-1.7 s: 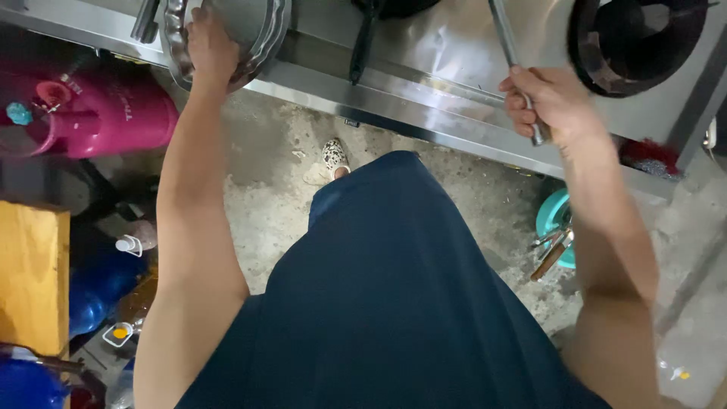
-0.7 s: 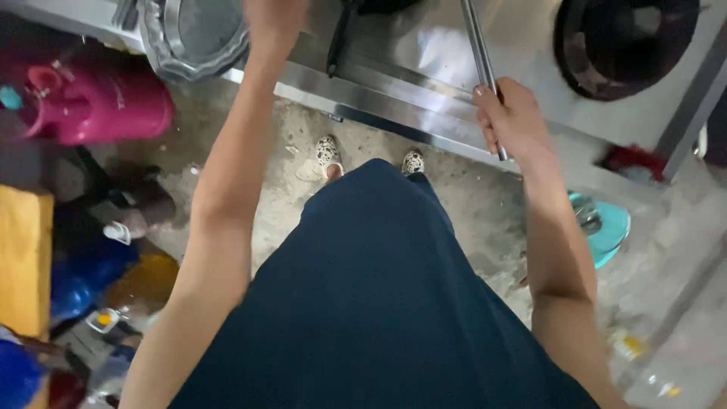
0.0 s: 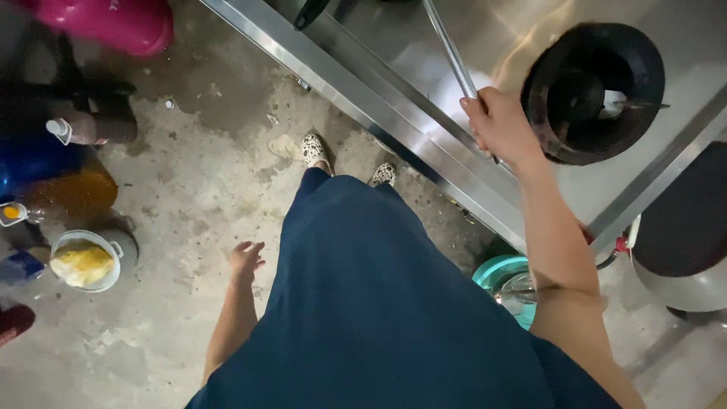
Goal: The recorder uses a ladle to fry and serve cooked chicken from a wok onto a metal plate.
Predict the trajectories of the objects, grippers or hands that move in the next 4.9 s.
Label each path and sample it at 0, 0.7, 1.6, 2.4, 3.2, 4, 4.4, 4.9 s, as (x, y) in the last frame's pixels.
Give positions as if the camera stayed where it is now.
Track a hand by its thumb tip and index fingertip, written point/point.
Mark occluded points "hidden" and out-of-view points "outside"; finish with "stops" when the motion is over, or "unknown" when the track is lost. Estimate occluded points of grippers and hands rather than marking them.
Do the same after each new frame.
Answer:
long-handled metal ladle: (452, 55) (499, 14) (493, 66) (495, 47) (484, 42) (479, 22) (491, 35) (475, 5)
left hand: (263, 242)/(252, 240) (262, 221)/(256, 218) (261, 206)/(254, 201) (349, 153)/(346, 153) (270, 162)/(272, 165) (265, 198)/(266, 198) (261, 211)/(261, 213) (262, 212)/(263, 214)
right hand: (463, 100)/(471, 114) (490, 41)/(507, 54) (512, 122)/(529, 123) (514, 95)/(531, 104) (484, 76)/(498, 91) (470, 38)/(489, 41) (506, 80)/(522, 71) (471, 27)/(487, 30)

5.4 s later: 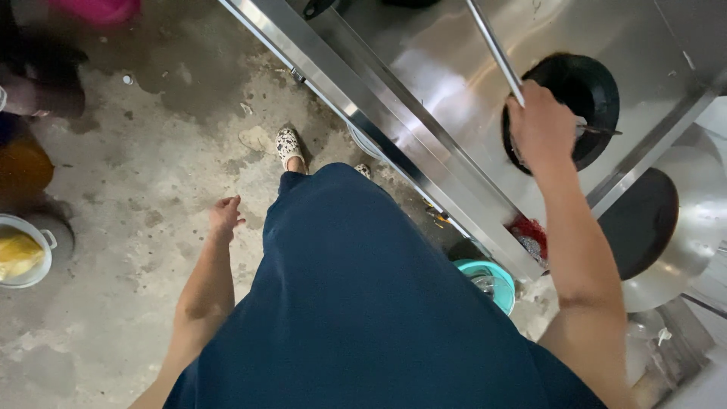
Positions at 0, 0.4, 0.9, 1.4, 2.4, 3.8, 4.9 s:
long-handled metal ladle: (498, 55) (548, 63) (501, 39) (519, 10) (484, 44) (491, 24) outside
right hand: (509, 100)/(525, 98) (559, 119)/(571, 121) (506, 82)/(519, 92) (517, 32)/(535, 41) (485, 59)/(476, 74) (487, 75)/(497, 90) (481, 43)/(482, 69)

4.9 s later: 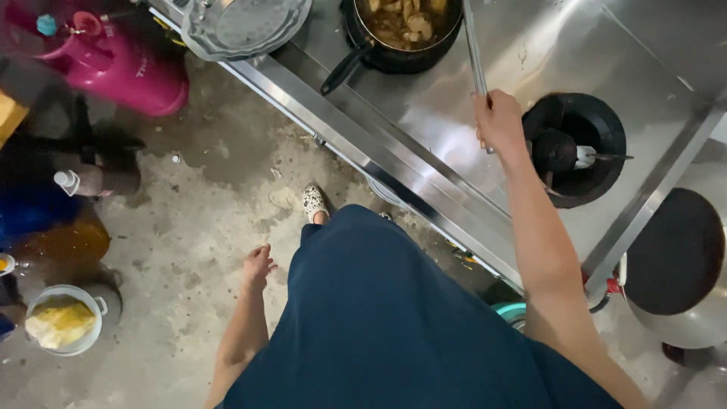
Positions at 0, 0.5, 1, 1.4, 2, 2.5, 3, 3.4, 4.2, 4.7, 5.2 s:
long-handled metal ladle: (476, 59) (460, 68) (505, 101) (476, 95) (481, 61) (498, 80) (490, 104) (501, 85) (479, 95) (454, 93) (457, 114)
right hand: (474, 95)/(479, 116) (475, 104)/(488, 116) (531, 149)/(542, 153) (487, 135)/(505, 137) (480, 72)/(491, 84) (507, 101)/(522, 119) (518, 141)/(523, 146) (503, 109)/(519, 117) (491, 115)/(482, 130) (463, 101)/(449, 114) (460, 135)/(453, 147)

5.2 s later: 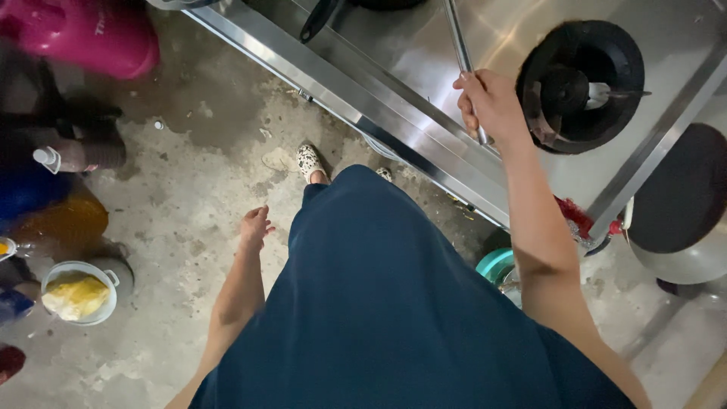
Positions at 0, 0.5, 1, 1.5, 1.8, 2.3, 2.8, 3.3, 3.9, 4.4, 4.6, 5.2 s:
long-handled metal ladle: (461, 51) (457, 59) (435, 66) (446, 52) (470, 29) (451, 50) outside outside outside (520, 29) (494, 26) (500, 0)
right hand: (465, 77)/(456, 91) (458, 87)/(453, 99) (445, 107)/(450, 124) (446, 90)/(461, 98) (462, 57)/(472, 67) (460, 92)/(480, 95) (473, 26)/(491, 31) (480, 50)/(497, 49) (471, 34)/(487, 31) (553, 100)/(574, 96) (541, 101)/(562, 98) (498, 37)/(504, 56)

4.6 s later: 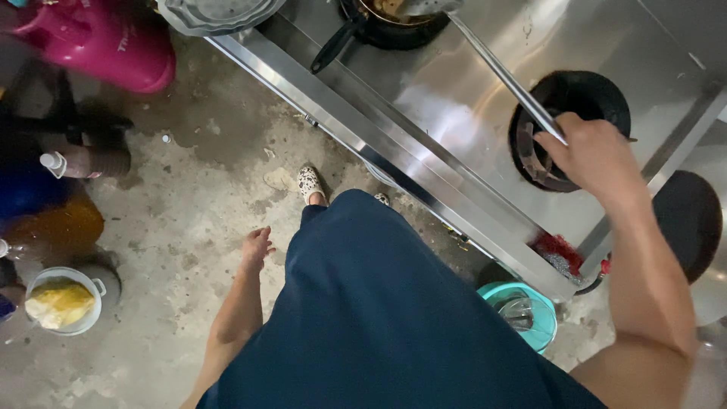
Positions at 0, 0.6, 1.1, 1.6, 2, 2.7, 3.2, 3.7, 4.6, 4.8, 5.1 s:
long-handled metal ladle: (498, 68) (504, 46) (492, 55) (471, 71) (488, 76) (504, 86) (466, 87) (481, 43) (497, 47) (473, 41) (457, 58)
right hand: (540, 139)/(560, 137) (501, 78)/(506, 95) (491, 84)/(495, 104) (480, 113)/(479, 126) (490, 118)/(496, 136) (523, 136)/(530, 147) (490, 133)/(501, 146) (480, 68)/(491, 81) (495, 87)/(511, 93) (473, 73)/(489, 78) (471, 100)/(487, 95)

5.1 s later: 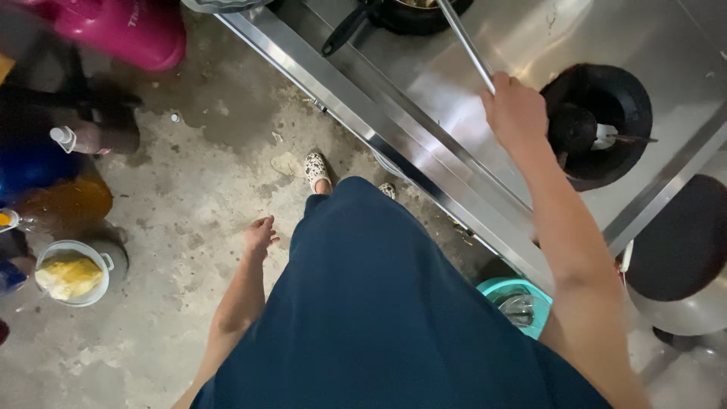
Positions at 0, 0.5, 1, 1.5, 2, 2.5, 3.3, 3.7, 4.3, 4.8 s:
long-handled metal ladle: (469, 48) (548, 91) (523, 79) (518, 55) (506, 72) (495, 81) (519, 57) (506, 67) (455, 74) (492, 38)
left hand: (272, 216)/(273, 218) (274, 214)/(274, 217) (273, 216)/(274, 218) (273, 221)/(272, 223) (272, 226)/(273, 228) (272, 208)/(271, 209) (294, 249)/(293, 251) (291, 235)/(290, 237) (265, 213)/(264, 215) (269, 222)/(270, 225)
right hand: (481, 92)/(498, 88) (564, 146)/(584, 145) (544, 129)/(562, 124) (512, 79)/(524, 95) (502, 102)/(501, 121) (500, 119)/(500, 132) (524, 90)/(518, 102) (513, 98)/(501, 108) (460, 115)/(462, 132) (483, 63)/(490, 80)

